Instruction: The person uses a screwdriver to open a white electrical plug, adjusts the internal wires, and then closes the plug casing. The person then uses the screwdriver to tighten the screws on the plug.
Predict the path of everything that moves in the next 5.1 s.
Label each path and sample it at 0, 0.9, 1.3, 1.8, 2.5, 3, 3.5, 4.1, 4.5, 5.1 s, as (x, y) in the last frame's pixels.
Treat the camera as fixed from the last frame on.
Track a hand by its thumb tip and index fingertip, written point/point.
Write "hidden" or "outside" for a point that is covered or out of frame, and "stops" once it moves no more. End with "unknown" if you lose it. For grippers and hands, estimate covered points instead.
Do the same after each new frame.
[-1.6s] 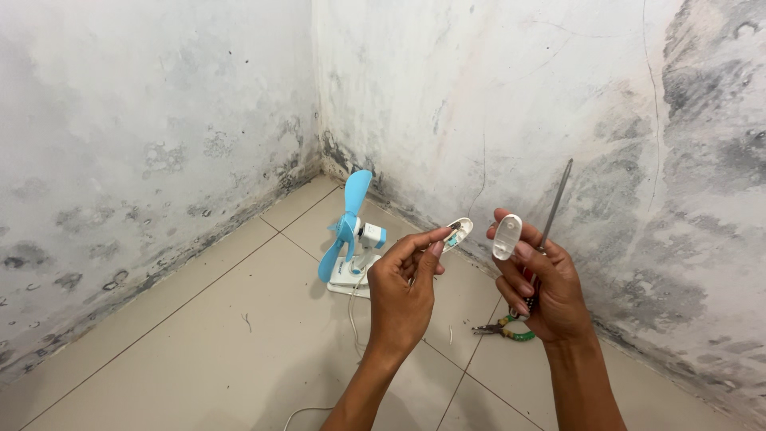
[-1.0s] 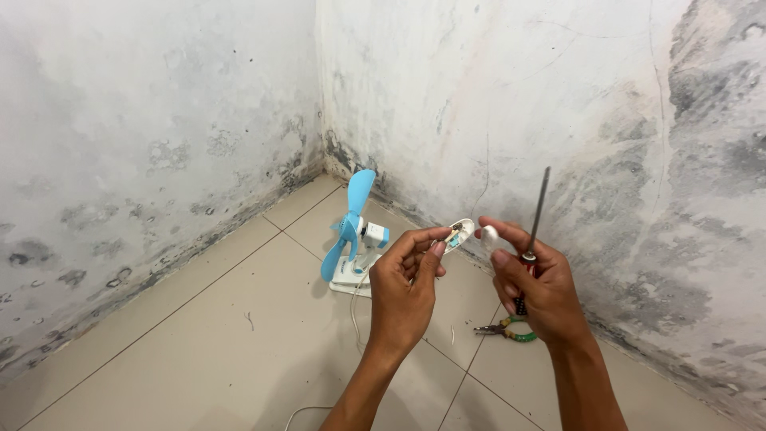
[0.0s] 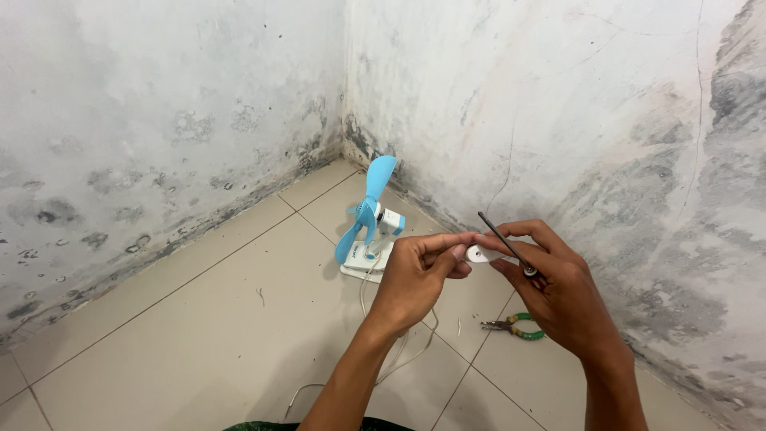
red-handled screwdriver: (517, 257) (513, 262) (541, 246) (550, 240) (546, 240) (555, 243) (554, 249) (546, 251) (544, 255) (538, 260)
white plug body with cord: (475, 248) (470, 250) (485, 231) (495, 235) (492, 232) (493, 234) (489, 232) (481, 240) (475, 254) (470, 252)
white oval plug cover: (482, 255) (474, 255) (486, 240) (497, 242) (497, 240) (498, 243) (492, 241) (482, 245) (470, 258) (466, 255)
left hand: (463, 247)/(475, 236) (472, 263)/(475, 235) (473, 251)/(478, 227) (473, 257)/(483, 232) (480, 263)/(485, 235) (489, 265)/(488, 230) (480, 260)/(480, 225) (479, 265)/(477, 228) (466, 274)/(471, 241) (461, 272)/(464, 239)
right hand: (495, 264)/(480, 235) (491, 261)/(477, 235) (502, 251)/(509, 216) (502, 246)/(500, 232) (497, 238)/(494, 220) (501, 238)/(503, 215) (507, 238)/(507, 218) (491, 253)/(494, 226) (478, 265)/(481, 242) (470, 262)/(475, 241)

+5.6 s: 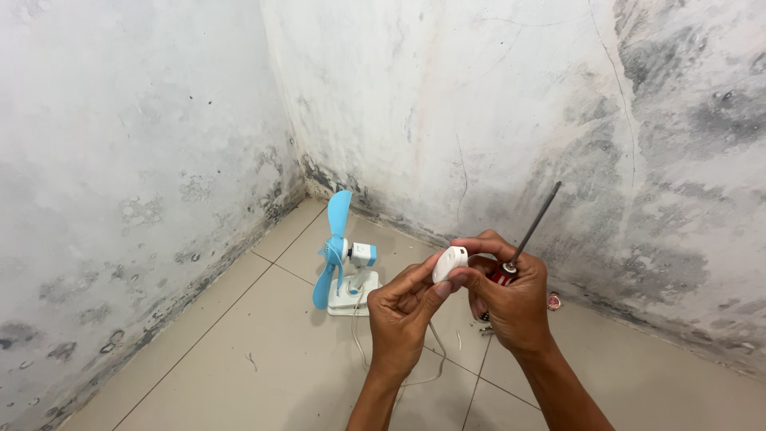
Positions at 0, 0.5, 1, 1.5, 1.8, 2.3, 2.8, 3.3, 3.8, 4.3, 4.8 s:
red-handled screwdriver: (517, 254) (505, 253) (502, 247) (500, 203) (507, 183) (514, 111) (549, 25) (506, 111) (496, 160) (505, 168) (495, 165)
white plug body with cord: (452, 262) (452, 264) (450, 258) (451, 230) (433, 175) (432, 99) (450, 60) (428, 113) (426, 166) (427, 176) (421, 175)
white oval plug cover: (448, 265) (447, 265) (445, 259) (447, 230) (427, 174) (429, 96) (445, 56) (426, 117) (419, 178) (424, 189) (418, 191)
left hand: (447, 284)/(443, 251) (445, 288)/(442, 256) (442, 285)/(442, 260) (451, 236)/(454, 235) (437, 179)/(441, 182) (423, 85)/(447, 94) (428, 45)/(438, 34) (423, 106)/(429, 101) (416, 174)/(419, 171) (430, 190)/(431, 178) (421, 192)/(429, 163)
right hand: (455, 268)/(454, 246) (451, 271)/(445, 248) (450, 259)/(443, 241) (460, 219)/(441, 218) (458, 190)/(439, 169) (459, 135)/(455, 137) (479, 56)/(477, 43) (451, 133)/(451, 94) (451, 175)/(443, 152) (457, 185)/(451, 168) (449, 180)/(444, 164)

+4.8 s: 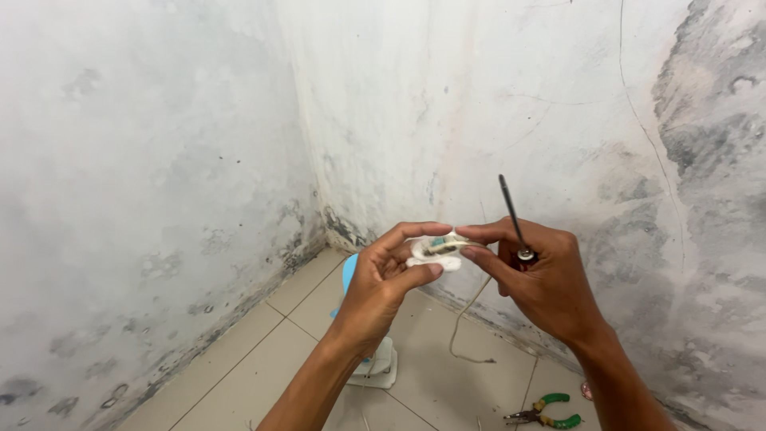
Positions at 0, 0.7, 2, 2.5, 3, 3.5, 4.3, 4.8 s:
red-handled screwdriver: (521, 239) (505, 254) (478, 280) (493, 260) (494, 261) (497, 279) (492, 270) (491, 266)
white plug body with cord: (439, 244) (431, 257) (428, 268) (432, 264) (431, 264) (434, 268) stops
white oval plug cover: (434, 262) (429, 272) (421, 279) (426, 276) (427, 278) (434, 285) stops
left hand: (438, 265)/(448, 233) (439, 267)/(448, 238) (430, 274)/(448, 248) (425, 274)/(443, 248) (426, 273)/(444, 248) (428, 278)/(447, 254) stops
right hand: (469, 251)/(465, 233) (463, 265)/(461, 246) (461, 284)/(452, 266) (462, 268)/(461, 281) (458, 276)/(465, 271) (465, 283)/(459, 268) stops

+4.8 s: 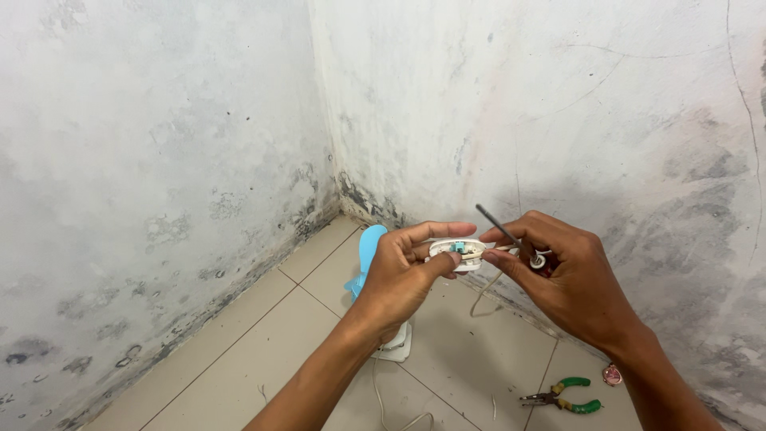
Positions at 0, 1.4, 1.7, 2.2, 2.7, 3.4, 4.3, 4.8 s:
red-handled screwdriver: (522, 247) (510, 255) (518, 244) (519, 262) (519, 256) (531, 255) (533, 258) (477, 267)
white plug body with cord: (457, 249) (453, 248) (451, 250) (445, 245) (452, 249) (447, 251) (449, 251) (426, 259)
white oval plug cover: (457, 266) (455, 262) (453, 264) (449, 258) (455, 266) (464, 257) (458, 250) (427, 255)
left hand: (457, 258)/(471, 230) (452, 253)/(464, 232) (451, 254)/(461, 234) (443, 250)/(453, 230) (453, 252)/(465, 235) (452, 257)/(465, 241) (449, 255)/(460, 236) (423, 269)/(440, 243)
right hand: (490, 260)/(487, 245) (491, 256)/(489, 243) (481, 259)/(490, 255) (475, 281)/(486, 252) (480, 266)/(479, 249) (484, 249)/(480, 237) (476, 267)/(477, 238) (449, 278)/(446, 244)

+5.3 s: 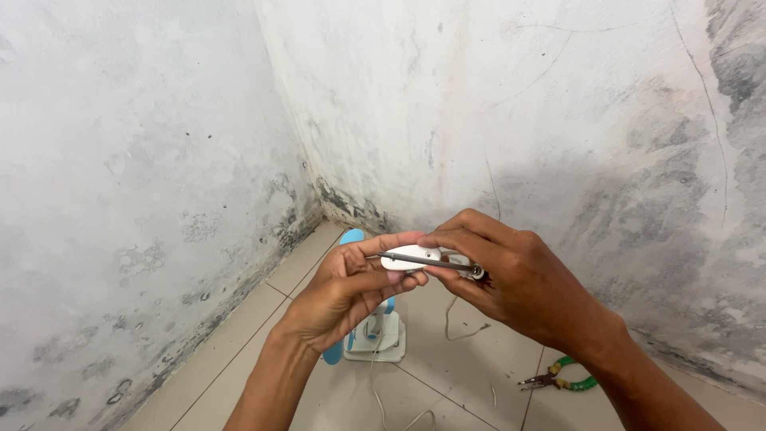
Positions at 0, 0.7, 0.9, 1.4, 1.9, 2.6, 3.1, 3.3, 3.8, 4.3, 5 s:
red-handled screwdriver: (450, 266) (459, 254) (461, 258) (466, 260) (480, 250) (489, 251) (494, 252) (500, 248) (502, 247) (506, 244) (505, 229)
white plug body with cord: (409, 261) (408, 260) (411, 255) (408, 255) (411, 259) (419, 256) (422, 252) (424, 252) (427, 258) (426, 259) (424, 248)
left hand: (397, 274)/(421, 237) (399, 260)/(413, 239) (400, 265)/(413, 245) (405, 271)/(409, 252) (398, 261)/(403, 243) (407, 257)/(419, 235) (419, 266)/(419, 235) (420, 267)/(420, 234) (425, 275)/(424, 242) (426, 276)/(423, 244) (423, 267)/(414, 239)
right hand: (437, 282)/(426, 244) (425, 280)/(431, 248) (419, 279)/(431, 252) (421, 274)/(427, 250) (433, 269)/(426, 234) (437, 261)/(434, 234) (443, 260)/(439, 234) (444, 259)/(441, 233) (450, 264)/(441, 240) (450, 266)/(442, 242) (459, 246)/(446, 242)

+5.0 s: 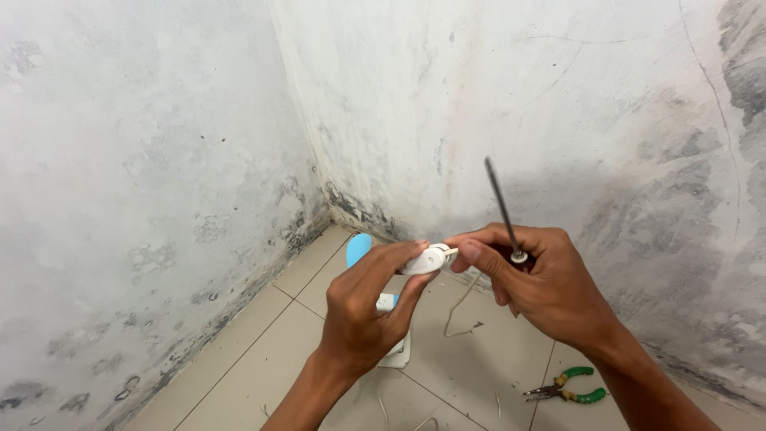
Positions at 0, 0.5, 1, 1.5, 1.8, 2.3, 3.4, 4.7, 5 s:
red-handled screwdriver: (512, 238) (494, 256) (489, 251) (492, 247) (487, 251) (492, 245) (505, 233) (496, 244) (506, 254)
white oval plug cover: (423, 261) (430, 268) (417, 271) (426, 275) (429, 280) (435, 284) (438, 272) stops
left hand: (429, 274)/(420, 246) (429, 281)/(425, 252) (424, 282)/(416, 251) (429, 284)/(420, 257) (424, 290)/(427, 261) (429, 290)/(438, 265) (439, 281)/(435, 256) (438, 285)/(430, 246) (433, 281)/(433, 255)
right hand: (465, 254)/(452, 249) (460, 264)/(459, 255) (460, 258)/(454, 253) (460, 255)/(454, 247) (456, 259)/(449, 256) (454, 263)/(448, 260) (459, 261)/(457, 263) (450, 269)/(455, 250) (459, 272)/(460, 247)

